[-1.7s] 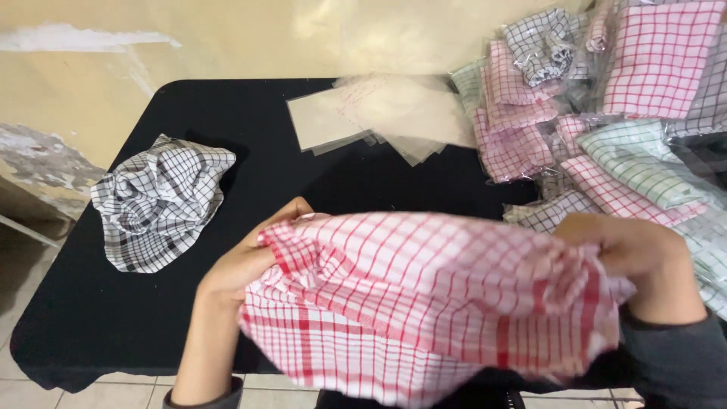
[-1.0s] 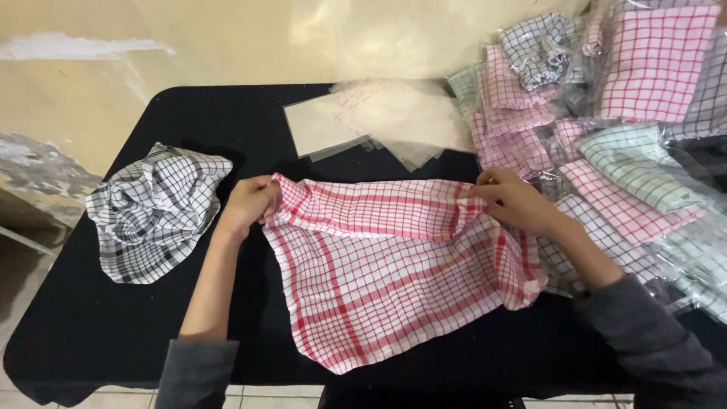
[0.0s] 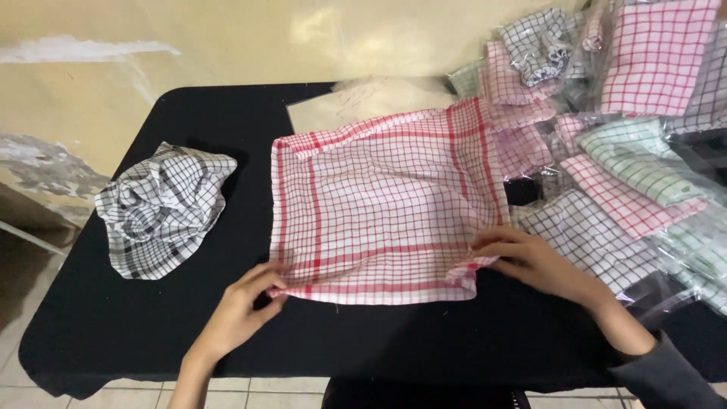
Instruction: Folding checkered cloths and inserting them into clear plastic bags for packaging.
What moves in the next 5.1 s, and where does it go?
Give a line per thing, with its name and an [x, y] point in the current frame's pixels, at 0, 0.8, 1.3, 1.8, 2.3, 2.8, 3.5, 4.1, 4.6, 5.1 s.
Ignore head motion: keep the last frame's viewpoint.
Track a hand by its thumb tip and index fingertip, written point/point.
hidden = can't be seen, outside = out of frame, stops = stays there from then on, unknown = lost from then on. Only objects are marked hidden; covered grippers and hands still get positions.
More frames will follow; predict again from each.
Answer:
red and white checkered cloth: [386, 207] [382, 219] [382, 221] [390, 219] [390, 223] [388, 240] [383, 245] [382, 243] [346, 242] [339, 237]
left hand: [283, 300]/[286, 292] [267, 216]/[262, 211] [255, 216]/[257, 207] [304, 202]/[302, 181] [276, 177]/[278, 176] [255, 248]/[259, 243] [266, 272]/[266, 261] [312, 253]/[294, 218] [389, 215]/[400, 221] [395, 226]/[395, 216]
right hand: [490, 267]/[472, 260] [501, 229]/[506, 202] [517, 244]/[504, 242] [473, 190]/[468, 169] [484, 168]/[484, 150] [512, 253]/[506, 246] [513, 294]/[504, 264] [519, 278]/[501, 260] [438, 250]/[418, 238] [402, 287]/[388, 252]

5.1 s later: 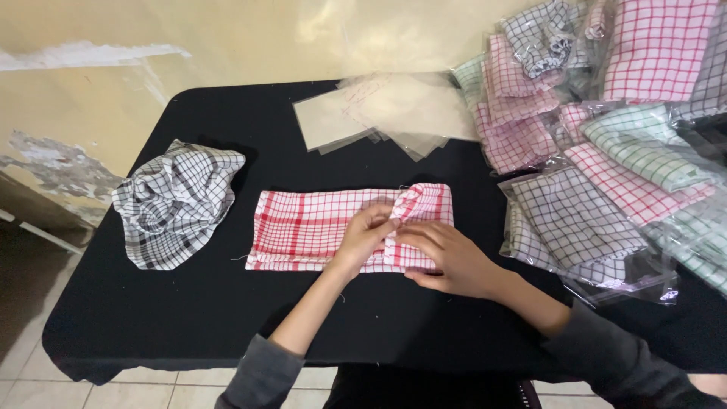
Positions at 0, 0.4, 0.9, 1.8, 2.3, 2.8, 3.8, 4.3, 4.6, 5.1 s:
red and white checkered cloth: [346, 227] [346, 228] [344, 228] [330, 230] [332, 222] [339, 225] [329, 228] [334, 229] [319, 230] [317, 229]
left hand: [402, 216]/[401, 207] [389, 223]/[384, 199] [387, 227]/[386, 209] [387, 217]/[391, 207] [339, 220]/[331, 225] [343, 207]/[332, 180] [344, 241]/[335, 193] [343, 215]/[337, 193] [391, 242]/[374, 210] [377, 234]/[370, 199]
right hand: [408, 275]/[394, 240] [425, 240]/[421, 228] [436, 231]/[453, 239] [406, 282]/[390, 242] stops

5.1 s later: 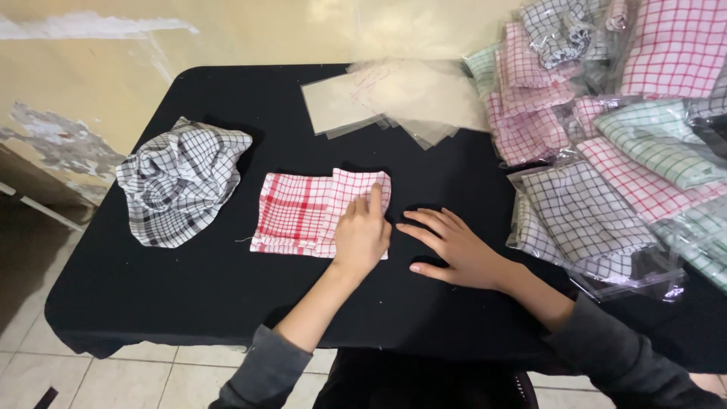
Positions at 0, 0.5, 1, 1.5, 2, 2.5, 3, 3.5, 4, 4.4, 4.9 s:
red and white checkered cloth: [321, 214] [393, 210] [395, 226] [397, 233] [472, 215] stops
clear plastic bag: hidden hidden hidden hidden hidden [395, 95] [424, 47] [421, 194] [402, 281] [425, 282] [446, 202]
left hand: [381, 221]/[376, 186] [393, 207]/[394, 174] [364, 199]/[368, 180] [373, 230]/[366, 216] [410, 158]/[398, 152] [391, 98]/[379, 91] [383, 55]/[392, 21] [384, 214]/[424, 121] [405, 234]/[445, 153] [429, 228]/[461, 149] [347, 145]/[408, 147]
right hand: [412, 269]/[399, 230] [435, 222]/[443, 171] [432, 218]/[435, 191] [432, 227]/[432, 204] [494, 190]/[498, 171] [487, 194]/[487, 163] [491, 180]/[501, 147] [494, 185]/[481, 150] [447, 228]/[420, 212] [442, 214]/[412, 237] [498, 168]/[495, 179]

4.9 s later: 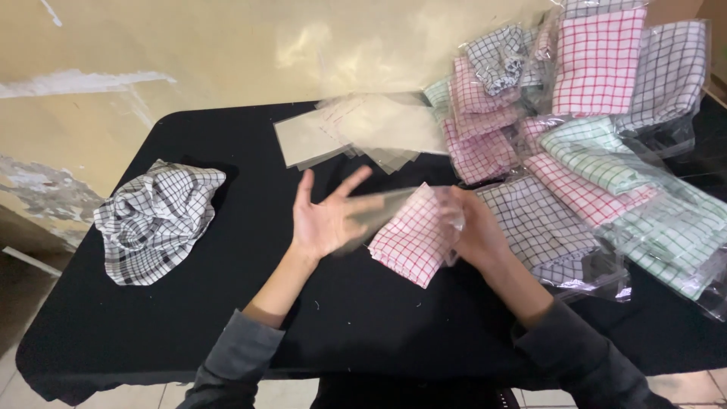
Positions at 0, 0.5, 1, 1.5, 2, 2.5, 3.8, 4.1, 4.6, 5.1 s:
red and white checkered cloth: [413, 235] [413, 235] [413, 235] [415, 237] [409, 231] [413, 241] [417, 257] [424, 259] [373, 202] [382, 203]
clear plastic bag: [403, 218] [381, 199] [369, 208] [353, 198] [343, 194] [365, 189] [393, 197] [401, 197] [343, 174] [361, 189]
left hand: [307, 173]/[365, 170] [382, 212]/[392, 195] [362, 193]/[371, 192] [338, 177]/[345, 177] [329, 175]/[334, 175] [359, 188]/[360, 184] [404, 227]/[385, 177] [411, 233]/[399, 193] [350, 189]/[336, 167] [380, 203]/[373, 190]
right hand: [446, 184]/[444, 195] [423, 210]/[419, 203] [444, 186]/[441, 176] [405, 246]/[390, 223] [424, 232]/[432, 217] [416, 215]/[431, 206] [422, 216]/[424, 195] [425, 204]/[427, 207] [407, 222]/[406, 223] [410, 216]/[405, 211]

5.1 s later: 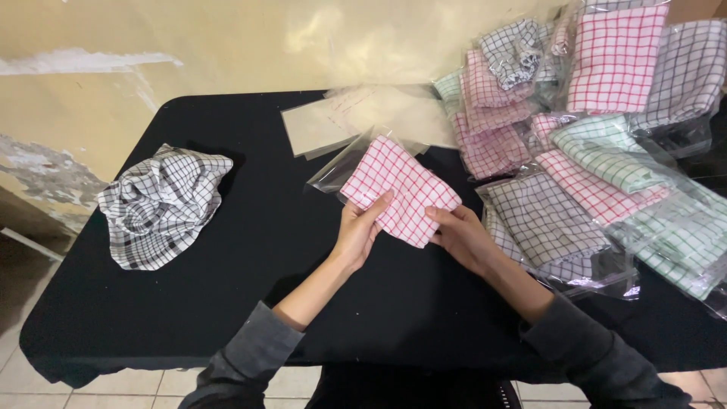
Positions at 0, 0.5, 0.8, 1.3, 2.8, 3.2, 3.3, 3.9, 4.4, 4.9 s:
red and white checkered cloth: [398, 191] [410, 185] [416, 185] [416, 191] [579, 155] stops
clear plastic bag: [377, 176] [398, 182] [409, 190] [417, 194] [582, 153] stops
black and white checkered cloth: [161, 194] [161, 194] [161, 194] [161, 194] [168, 186] [169, 184] [169, 187] [363, 255] [493, 208] [558, 217]
black and white checkered cloth: [149, 247] [149, 247] [149, 247] [149, 247] [149, 247] [149, 247] [149, 247] [279, 231] [331, 289] [352, 299]
left hand: [392, 193]/[384, 180] [421, 219]/[410, 197] [417, 215]/[419, 202] [404, 203]/[411, 204] [178, 190]/[162, 175] [174, 181]/[153, 177] [188, 172]/[179, 194] [406, 241]/[412, 238] [353, 252]/[355, 236] [341, 286]/[352, 230]
right hand: [423, 207]/[417, 202] [428, 209]/[420, 196] [431, 205]/[423, 192] [429, 200]/[413, 184] unknown

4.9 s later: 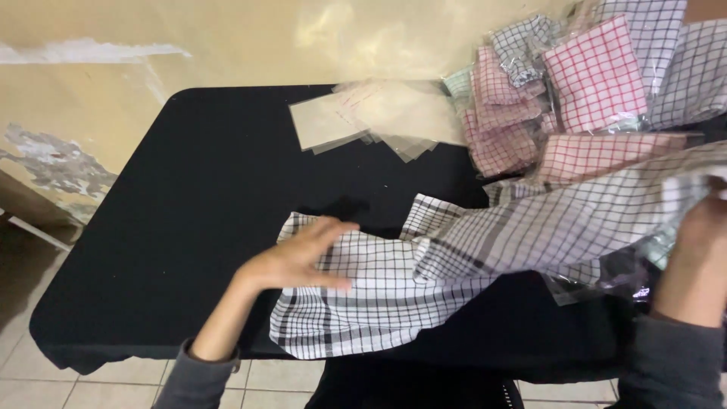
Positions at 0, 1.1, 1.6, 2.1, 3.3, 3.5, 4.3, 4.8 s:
black and white checkered cloth: [568, 222] [550, 221] [501, 238] [460, 238] [485, 218] [471, 204] [502, 203] [461, 187]
black and white checkered cloth: [358, 298] [196, 226] [189, 226] stops
left hand: [348, 285]/[359, 229] [212, 215]/[199, 179] [434, 280]/[450, 263] [359, 239]/[355, 234] [362, 254]/[351, 245] [329, 208]/[322, 212] [323, 244]/[337, 245] [276, 193]/[288, 181]
right hand: outside/[723, 137] [641, 164]/[666, 140] [466, 311]/[440, 282] [558, 264]/[560, 229] [485, 220]/[469, 206] [498, 221]/[478, 201] [541, 215]/[515, 203] [550, 227]/[516, 214]

